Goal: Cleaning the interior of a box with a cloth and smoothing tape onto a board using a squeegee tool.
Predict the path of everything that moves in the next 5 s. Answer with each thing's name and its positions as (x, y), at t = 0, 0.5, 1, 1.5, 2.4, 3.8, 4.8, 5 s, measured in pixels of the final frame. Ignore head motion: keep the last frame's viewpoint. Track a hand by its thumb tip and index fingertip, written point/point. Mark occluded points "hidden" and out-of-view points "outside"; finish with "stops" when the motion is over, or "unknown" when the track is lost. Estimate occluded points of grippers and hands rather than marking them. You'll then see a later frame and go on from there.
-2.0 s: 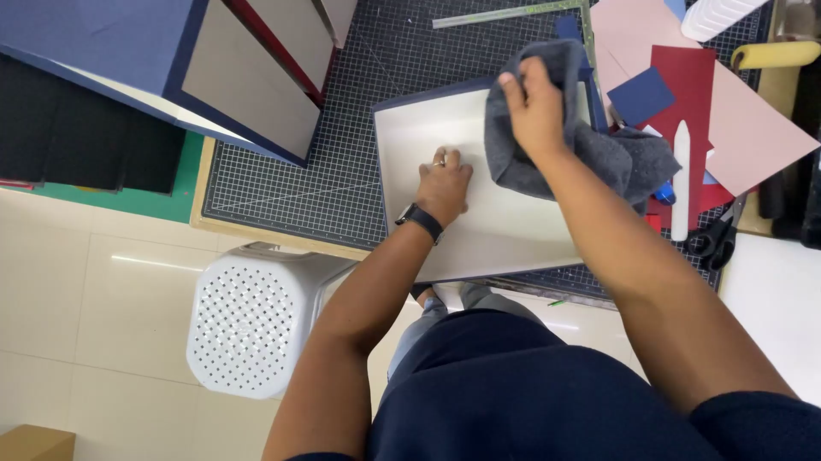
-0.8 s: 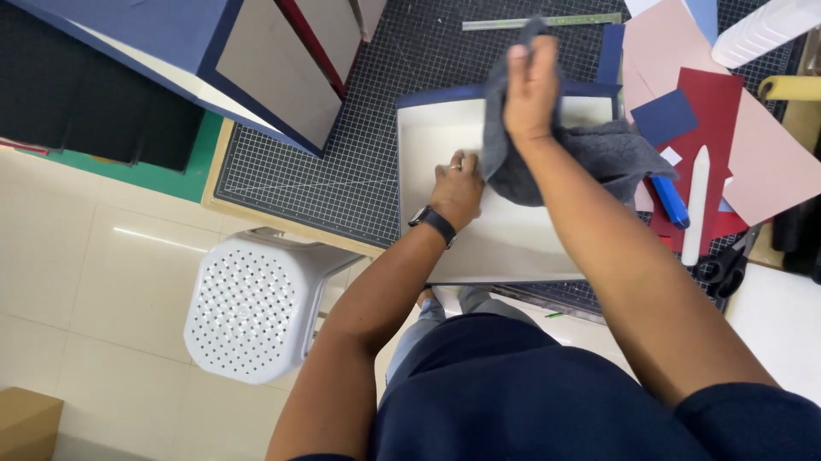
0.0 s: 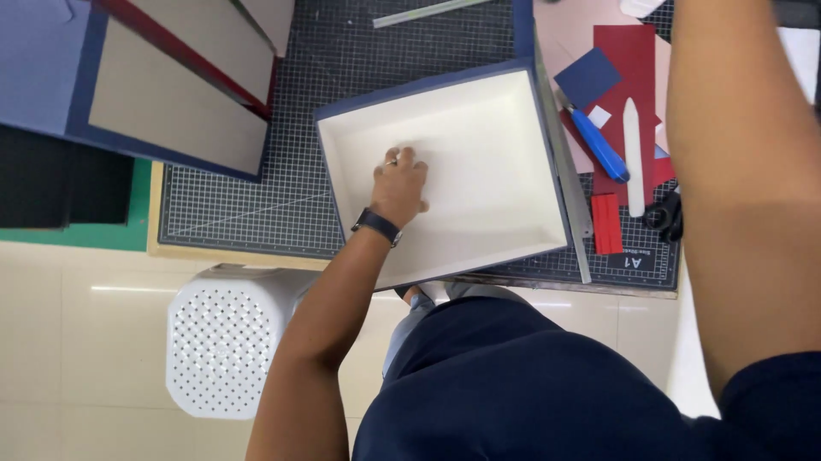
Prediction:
blue box with white interior: (443, 177) (441, 169) (447, 171) (448, 188) (441, 198) (446, 191) stops
gray cloth: (522, 58) (543, 21) stops
red squeegee: (607, 224) (609, 213) (607, 213) (549, 113) (478, 61) (345, 130) (312, 144) (344, 123)
left hand: (423, 207)/(419, 173) (431, 155)/(423, 156) (410, 97)/(410, 46) (431, 112)/(435, 68) (429, 117)/(430, 88) (346, 153)/(346, 109) (261, 142)/(289, 121) (323, 159)/(281, 120)
right hand: (598, 8)/outside (608, 206)/(628, 203) (594, 207)/(624, 205) (548, 125)/(569, 90) (491, 79)/(506, 34) (362, 146)/(363, 105) (326, 156)/(328, 115) (358, 135)/(357, 94)

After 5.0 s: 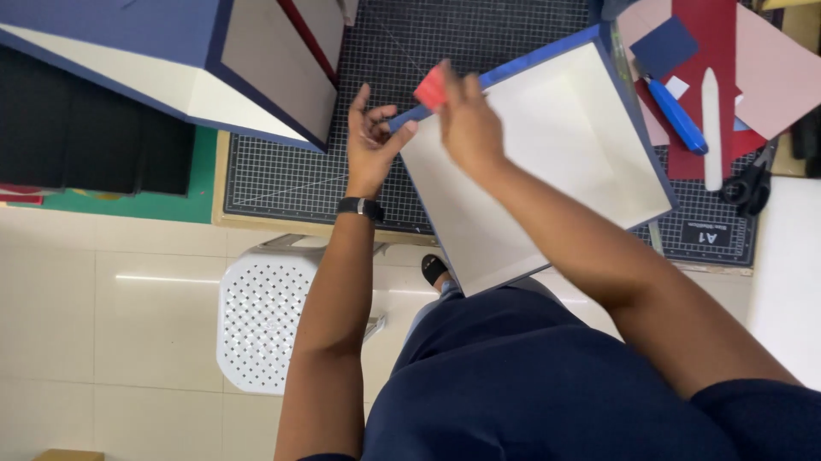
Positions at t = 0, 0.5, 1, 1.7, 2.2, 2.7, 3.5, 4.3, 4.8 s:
red squeegee: (434, 88) (632, 3) (654, 57) (672, 69) stops
left hand: (410, 126)/(365, 87) (411, 127)/(362, 80) (541, 79)/(542, 67) (564, 48)/(562, 50) (558, 53)/(554, 59) (558, 57)/(552, 50) (508, 73)/(499, 82) (483, 81)/(473, 96) (464, 94)/(456, 103)
right hand: (442, 104)/(446, 59) (643, 20)/outside (677, 24)/outside (586, 37)/(572, 40) (572, 43)/(565, 44) (583, 32)/(574, 47) (545, 62)/(526, 66) (491, 72)/(486, 78) (485, 75)/(472, 76)

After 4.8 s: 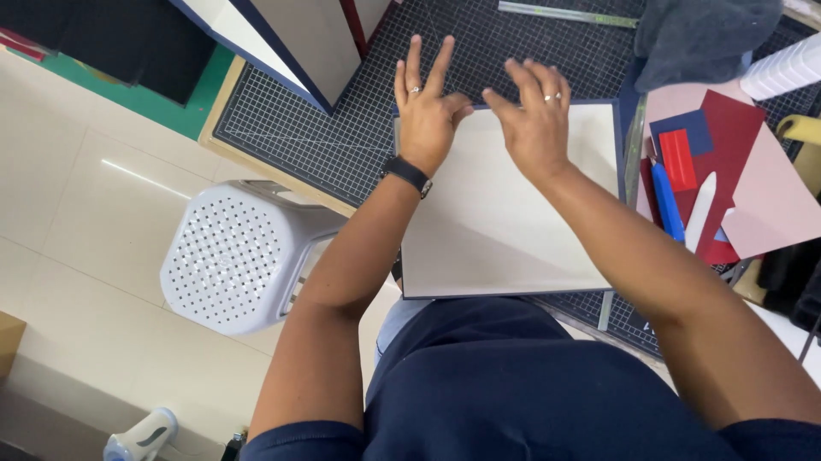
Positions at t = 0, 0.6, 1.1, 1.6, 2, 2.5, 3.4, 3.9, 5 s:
blue box with white interior: (509, 201) (513, 198) (514, 198) (517, 195) (518, 196) (513, 197) (498, 200) (492, 203) (523, 195)
left hand: (475, 108)/(465, 113) (454, 106)/(444, 113) (433, 108)/(426, 114) (415, 110)/(410, 113) (412, 115)/(404, 113) (409, 116)/(407, 96) (410, 114)/(403, 112) (413, 117)/(406, 116) (755, 35)/(752, 55)
right hand: (497, 97)/(486, 94) (460, 101)/(452, 103) (444, 108)/(435, 95) (433, 103)/(423, 99) (424, 113)/(424, 111) (585, 112)/(614, 75) (603, 97)/(604, 94) (680, 48)/(721, 27) (737, 58)/(734, 51)

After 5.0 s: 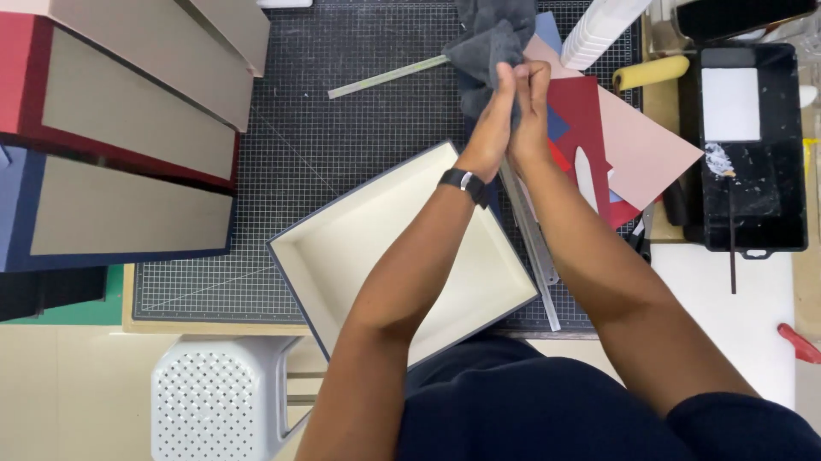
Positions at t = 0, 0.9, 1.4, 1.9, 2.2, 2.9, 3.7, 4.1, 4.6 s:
blue box with white interior: (404, 262) (392, 269) (367, 292) (397, 451) outside outside (685, 411) (703, 431) (698, 434)
gray cloth: (494, 54) (470, 107) (470, 107) (470, 107) (470, 107) (470, 107) (470, 107) hidden hidden
red squeegee: (558, 156) (558, 156) (568, 194) outside outside outside outside outside outside
left hand: (501, 67)/(529, 63) (498, 218)/(439, 176) (484, 324)/(467, 266) outside/(519, 393) outside outside/(621, 436) (643, 428)/(628, 399) outside/(758, 451) outside/(753, 454)
right hand: (515, 74)/(514, 65) (546, 143)/(552, 121) (574, 199)/(576, 200) (533, 456)/(539, 442) outside outside (715, 454)/(692, 446) outside outside

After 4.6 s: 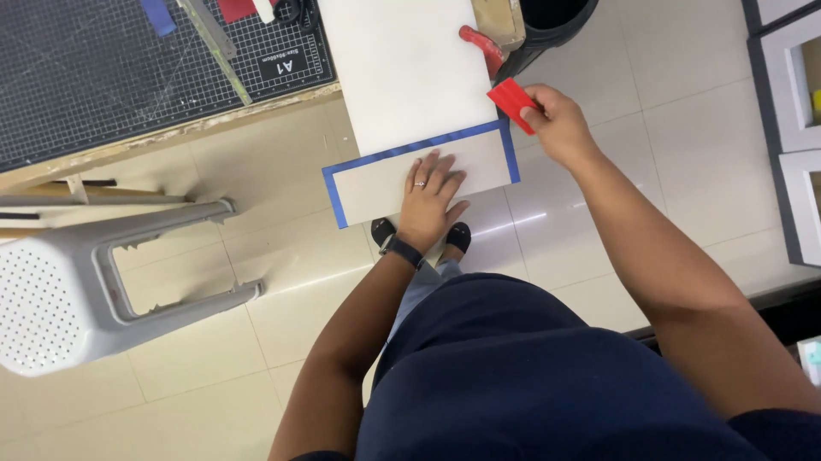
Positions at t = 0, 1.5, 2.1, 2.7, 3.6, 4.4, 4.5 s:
red squeegee: (514, 105) (484, 127) (490, 152) (456, 130) (468, 151) (451, 150) (444, 127)
right hand: (520, 110)/(514, 96) (511, 128)/(489, 121) (517, 148)/(496, 146) (479, 131)/(459, 124) (496, 147)/(473, 145) (480, 147)/(461, 145) (473, 127)/(449, 120)

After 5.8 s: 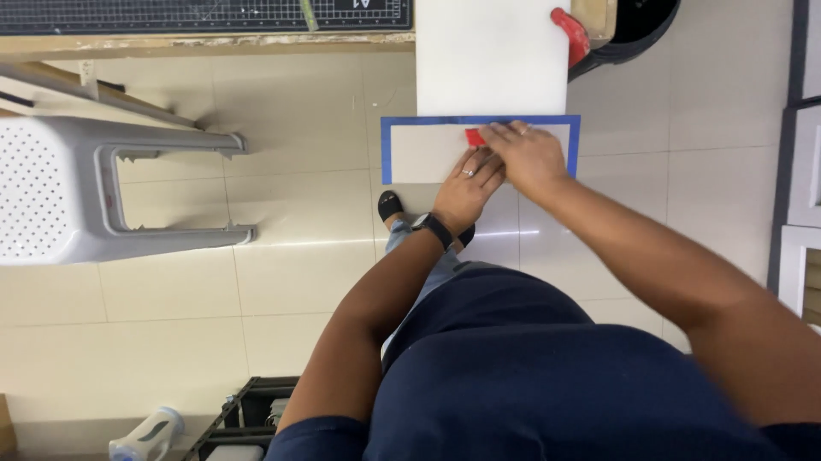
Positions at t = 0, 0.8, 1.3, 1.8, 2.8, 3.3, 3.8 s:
red squeegee: (477, 136) (469, 117) (496, 121) (507, 126) (468, 108) (448, 142) (461, 118)
left hand: (498, 177)/(506, 168) (499, 176)/(508, 168) (512, 176)/(524, 163) (513, 175)/(524, 161) (476, 179)/(489, 166) (469, 181)/(479, 173) (468, 179)/(480, 169)
right hand: (501, 146)/(482, 132) (492, 125)/(476, 112) (521, 134)/(503, 117) (536, 132)/(514, 122) (489, 115)/(472, 104) (470, 148)/(454, 135) (482, 139)/(470, 115)

